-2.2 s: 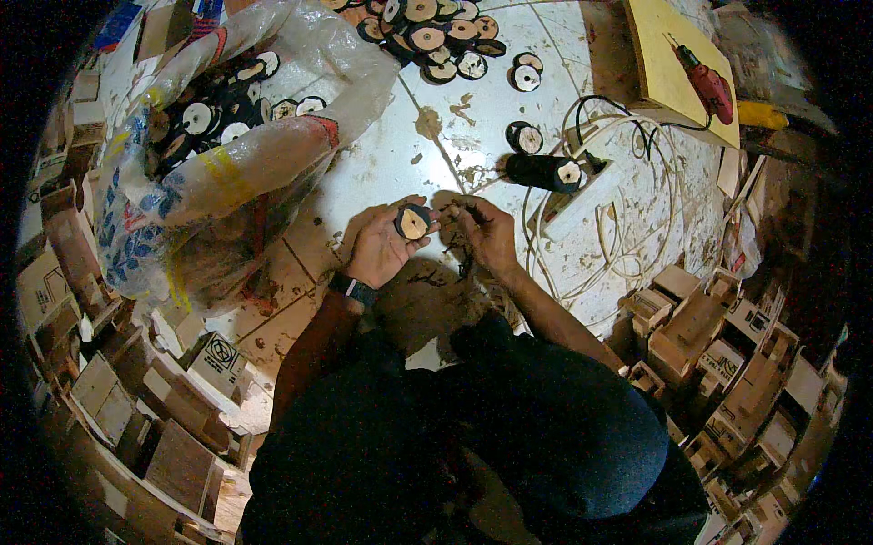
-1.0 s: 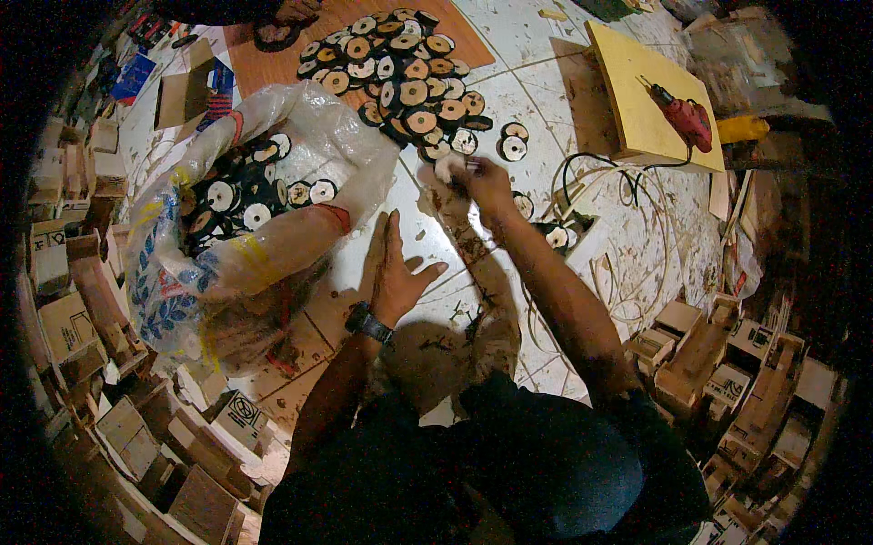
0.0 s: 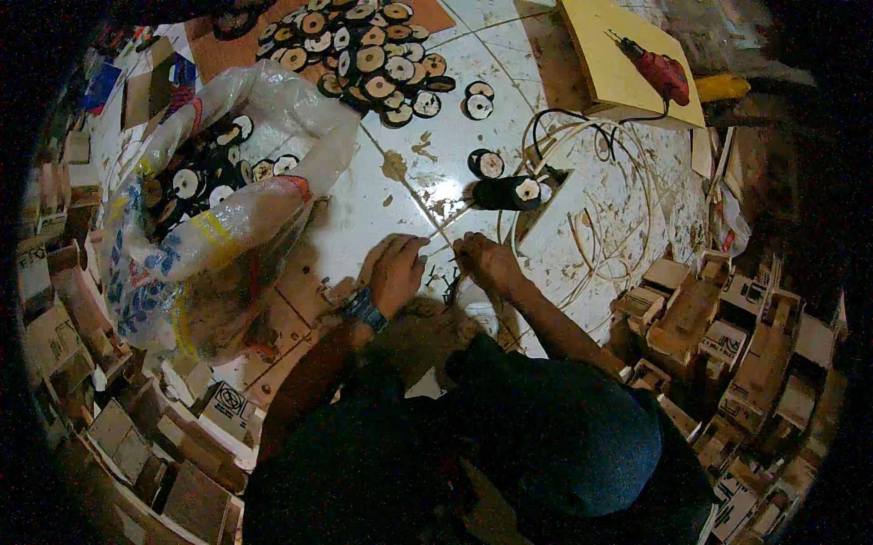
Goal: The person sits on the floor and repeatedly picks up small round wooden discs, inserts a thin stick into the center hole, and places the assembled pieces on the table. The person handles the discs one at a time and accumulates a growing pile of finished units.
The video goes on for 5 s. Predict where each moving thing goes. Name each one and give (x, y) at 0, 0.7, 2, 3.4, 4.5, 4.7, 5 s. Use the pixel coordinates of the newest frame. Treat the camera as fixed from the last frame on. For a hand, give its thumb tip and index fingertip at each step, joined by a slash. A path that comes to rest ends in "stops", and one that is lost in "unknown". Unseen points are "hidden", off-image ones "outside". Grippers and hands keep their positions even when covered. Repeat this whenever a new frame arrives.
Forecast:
black-rimmed wooden disc: (527, 189) (447, 178) (389, 248) (386, 244) (392, 236) (384, 127) (417, 62)
left hand: (421, 257)/(425, 240) (434, 178)/(449, 171) (413, 269)/(389, 228) (368, 238)/(389, 229) (371, 227)/(396, 219) (346, 200)/(383, 196) (365, 212)/(393, 212)
right hand: (466, 258)/(461, 245) (487, 258)/(488, 247) (423, 261)/(415, 250) (440, 272)/(429, 255) (398, 252)/(389, 223) (389, 147)/(393, 112) (393, 75)/(417, 41)

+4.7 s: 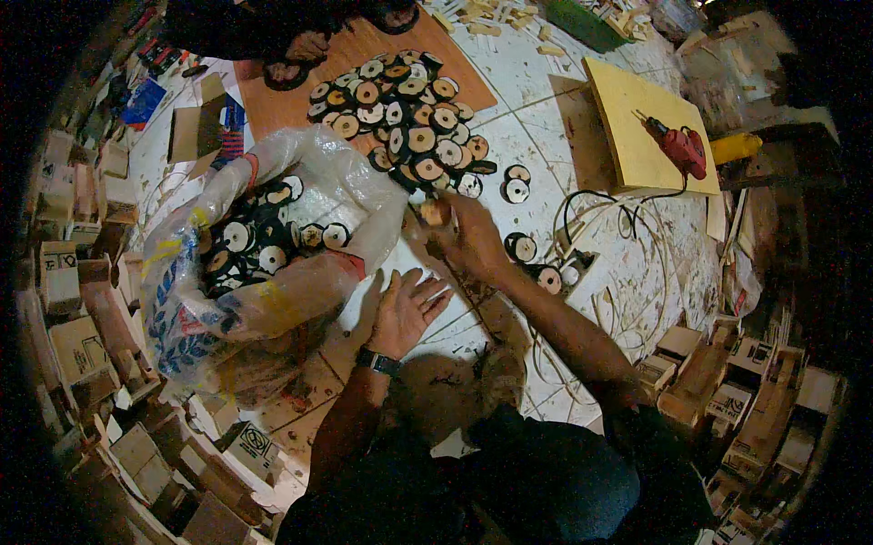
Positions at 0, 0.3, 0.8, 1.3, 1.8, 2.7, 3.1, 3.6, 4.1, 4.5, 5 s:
black-rimmed wooden disc: (434, 213) (466, 149) hidden hidden hidden hidden hidden hidden hidden hidden hidden
black-rimmed pinkish wooden disc: (548, 279) (548, 279) (548, 277) (427, 339) (421, 336) (443, 190) hidden hidden hidden hidden hidden
black-rimmed pale wooden disc: hidden hidden hidden hidden (413, 345) (413, 308) (402, 321) (411, 333) (433, 333) (443, 336) (436, 309)
left hand: (392, 274)/(423, 270) (408, 286)/(432, 286) (443, 297)/(465, 295) (415, 318)/(436, 320) (401, 317)/(429, 320) (400, 286)/(424, 289) (386, 305)/(416, 306) (396, 317)/(422, 317) (417, 319)/(434, 314) (452, 349)/(440, 297) (452, 327)/(425, 270)
right hand: (437, 231)/(442, 197) (443, 159)/(465, 125) (530, 295)/(536, 254) (473, 344)/(470, 325) (465, 333)/(464, 324) (443, 201)/(449, 194) (465, 304)/(468, 297) (477, 346)/(478, 336) (452, 320)/(448, 315) (451, 329)/(446, 321) (441, 307)/(440, 295)

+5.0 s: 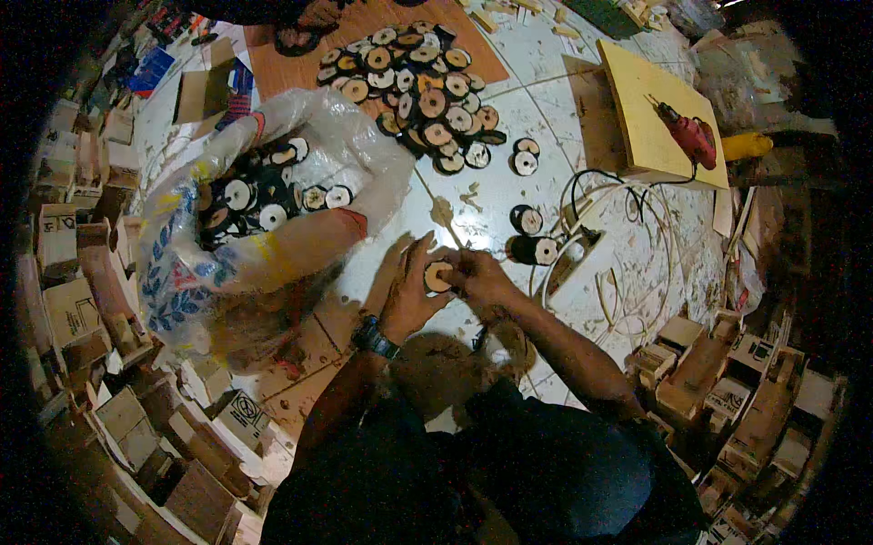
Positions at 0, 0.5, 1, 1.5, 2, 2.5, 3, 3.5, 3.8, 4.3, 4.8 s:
black-rimmed pale wooden disc: (438, 277) (430, 171) hidden hidden hidden hidden hidden hidden hidden hidden hidden
black-rimmed orange wooden disc: hidden hidden hidden hidden (477, 221) (432, 264) (402, 271) (399, 275) (412, 273) (416, 273) (487, 138)
black-rimmed white wooden disc: (531, 219) (531, 219) (531, 219) (531, 221) (476, 221) (422, 256) (389, 267) (387, 270) (398, 265) (402, 262) (413, 251)
left hand: (453, 296)/(428, 235) (439, 290)/(405, 245) (442, 297)/(443, 276) (499, 231)/(526, 211) (482, 236)/(479, 211) (411, 256)/(425, 247) (381, 266)/(393, 258) (376, 269)/(394, 262) (394, 271)/(405, 262) (403, 269)/(412, 260) (401, 249)/(415, 244)
right hand: (443, 275)/(442, 263) (428, 186)/(441, 166) (460, 348)/(452, 337) (460, 346)/(455, 332) (461, 348)/(453, 336) (465, 283)/(459, 278) (454, 292)/(451, 267) (448, 255)/(446, 245) (432, 279)/(428, 267) (427, 283)/(423, 264) (496, 140)/(500, 134)

